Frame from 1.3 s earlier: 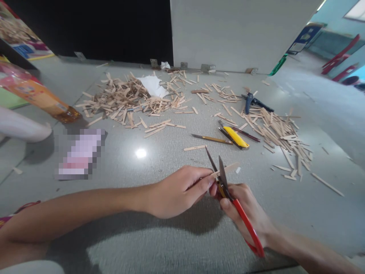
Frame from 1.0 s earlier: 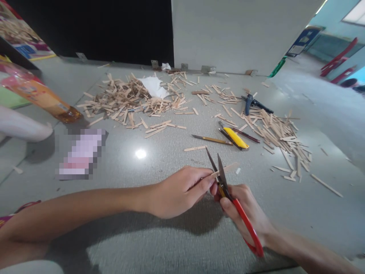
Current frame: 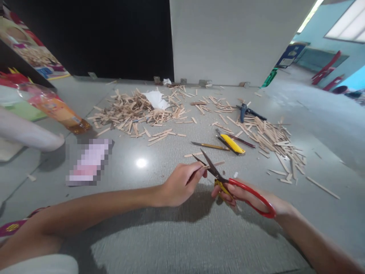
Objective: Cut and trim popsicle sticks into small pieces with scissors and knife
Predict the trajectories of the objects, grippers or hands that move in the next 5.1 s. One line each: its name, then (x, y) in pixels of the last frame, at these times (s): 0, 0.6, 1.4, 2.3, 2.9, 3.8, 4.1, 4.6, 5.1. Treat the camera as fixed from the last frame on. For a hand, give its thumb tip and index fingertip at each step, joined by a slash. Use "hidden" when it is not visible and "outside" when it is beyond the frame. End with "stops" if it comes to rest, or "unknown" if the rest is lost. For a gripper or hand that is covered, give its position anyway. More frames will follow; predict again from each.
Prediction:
scissors with red and yellow handles: (224, 183) (240, 150) (236, 149) stops
wooden popsicle stick: (211, 166) (187, 144) (194, 150) (196, 154) (197, 154) (196, 155) (196, 156) (195, 158) (193, 159)
left hand: (205, 168)/(204, 180) (186, 144)/(190, 146) (194, 151)/(193, 153) (191, 157)/(196, 157) (194, 155)/(195, 155) (192, 155)/(195, 156) (192, 157)/(194, 157) (190, 160)/(194, 158) (189, 160)/(190, 161)
right hand: (224, 184)/(214, 199) (234, 156)/(239, 157) (206, 153)/(203, 152) (197, 154)/(203, 165) (199, 151)/(203, 163) (199, 154)/(203, 165) (198, 156)/(204, 166) (197, 158)/(203, 169) (196, 159)/(204, 169)

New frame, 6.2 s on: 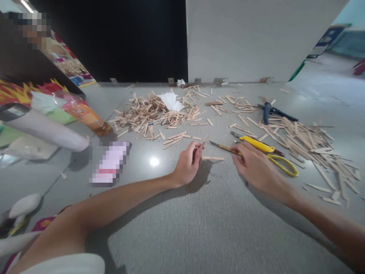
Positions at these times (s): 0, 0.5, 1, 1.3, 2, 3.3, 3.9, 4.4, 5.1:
scissors with red and yellow handles: (265, 155) (262, 158) (264, 161) (267, 156) (236, 171) (236, 170) (236, 170) (237, 171) (239, 169)
left hand: (203, 146)/(203, 151) (203, 144)/(206, 143) (203, 145)/(206, 144) (202, 144)/(205, 144) (206, 148)/(208, 141) (210, 151)/(209, 149) (210, 153)/(212, 150) stops
right hand: (235, 154)/(233, 153) (271, 178)/(266, 176) (268, 175)/(265, 169) (266, 168)/(271, 165) (223, 175)/(250, 184) (225, 176)/(250, 185) (226, 177)/(246, 185) (226, 177)/(245, 184) (229, 174)/(245, 181)

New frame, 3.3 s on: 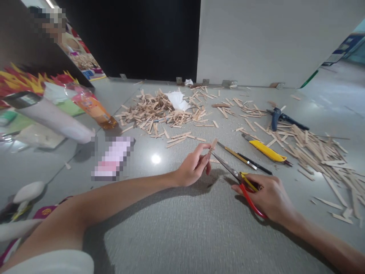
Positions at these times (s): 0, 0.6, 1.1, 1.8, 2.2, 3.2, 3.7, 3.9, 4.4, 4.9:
scissors with red and yellow handles: (241, 179) (240, 179) (242, 180) (244, 178) (244, 178) (244, 182) (248, 183) (249, 180) (254, 178) (249, 172)
wooden popsicle stick: (212, 148) (213, 149) (213, 150) (213, 151) (214, 152) (212, 156) (212, 157) (215, 151) (216, 152) (211, 151)
left hand: (214, 156)/(213, 154) (214, 158)/(216, 155) (213, 159)/(214, 155) (213, 159)/(213, 155) (213, 161)/(215, 155) (219, 151)/(216, 164) (220, 149)/(217, 159) (220, 152)/(216, 159) (221, 156)/(212, 166) (217, 154)/(208, 153)
right hand: (228, 184)/(253, 196) (229, 184)/(249, 194) (229, 185)/(248, 194) (232, 182)/(248, 191) (232, 182)/(251, 192) (232, 185)/(256, 197) (233, 185)/(262, 193) (234, 181)/(262, 190) (238, 179)/(263, 192) (237, 175)/(251, 183)

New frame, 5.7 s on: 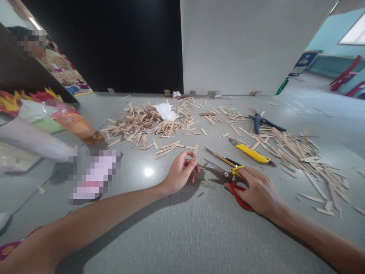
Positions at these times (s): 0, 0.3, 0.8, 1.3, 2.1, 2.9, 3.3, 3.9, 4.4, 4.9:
scissors with red and yellow handles: (230, 177) (233, 182) (231, 184) (232, 184) (233, 185) (235, 179) (234, 182) (233, 184) (234, 187) (238, 187)
wooden popsicle stick: (195, 154) (198, 154) (201, 159) (201, 160) (200, 163) (197, 157) (200, 160) stops
left hand: (203, 158)/(195, 162) (203, 159)/(197, 167) (207, 164)/(201, 170) (207, 164)/(202, 169) (207, 161)/(202, 168) (204, 157)/(201, 158) (207, 167)/(206, 161) (208, 170)/(206, 162) stops
right hand: (226, 181)/(233, 179) (223, 187)/(243, 198) (222, 191)/(246, 200) (222, 190)/(247, 199) (224, 191)/(247, 202) (224, 185)/(248, 194) (223, 188)/(246, 197) (223, 190)/(244, 200) (222, 191)/(249, 201) (224, 191)/(253, 196)

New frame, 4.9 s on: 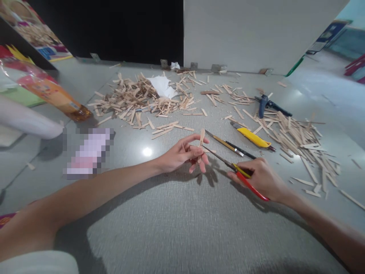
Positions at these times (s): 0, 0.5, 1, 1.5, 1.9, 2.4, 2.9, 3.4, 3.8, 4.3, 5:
scissors with red and yellow handles: (236, 169) (234, 167) (233, 166) (233, 167) (232, 168) (229, 169) (229, 167) (230, 163) (229, 176) stops
left hand: (208, 149)/(208, 145) (210, 150)/(209, 143) (210, 151)/(208, 143) (209, 152)/(208, 144) (207, 150)/(206, 144) (198, 150)/(194, 160) (206, 148)/(200, 160) (193, 139)/(196, 146) (197, 144)/(195, 148) (200, 145)/(196, 157) (201, 148)/(195, 160)
right hand: (222, 172)/(249, 178) (224, 173)/(248, 178) (222, 171)/(247, 177) (221, 171)/(247, 177) (225, 171)/(245, 182) (229, 176)/(241, 184) (228, 172)/(241, 182) (221, 167)/(239, 176) (216, 182)/(245, 191) stops

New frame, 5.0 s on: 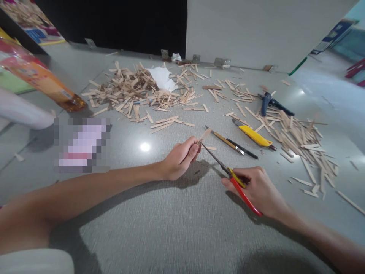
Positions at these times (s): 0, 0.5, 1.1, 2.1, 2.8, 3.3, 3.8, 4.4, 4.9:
scissors with red and yellow handles: (230, 174) (230, 173) (233, 170) (241, 176) (241, 172) (240, 173) (240, 173) (240, 175) (240, 177)
wooden popsicle stick: (203, 137) (204, 137) (205, 136) (212, 132) (216, 124) (220, 131) (219, 132) (219, 135) (224, 142)
left hand: (203, 144)/(195, 157) (203, 144)/(195, 157) (203, 140)/(200, 152) (213, 145)/(203, 156) (210, 136)/(212, 146) (211, 143)/(213, 152) (211, 143)/(211, 154) (221, 142)/(211, 162) (225, 149)/(210, 172)
right hand: (217, 178)/(244, 188) (217, 177)/(244, 187) (219, 172)/(246, 184) (225, 174)/(254, 189) (225, 176)/(246, 188) (224, 178)/(247, 191) (225, 174)/(252, 190) (233, 176)/(249, 195) (231, 176)/(254, 193)

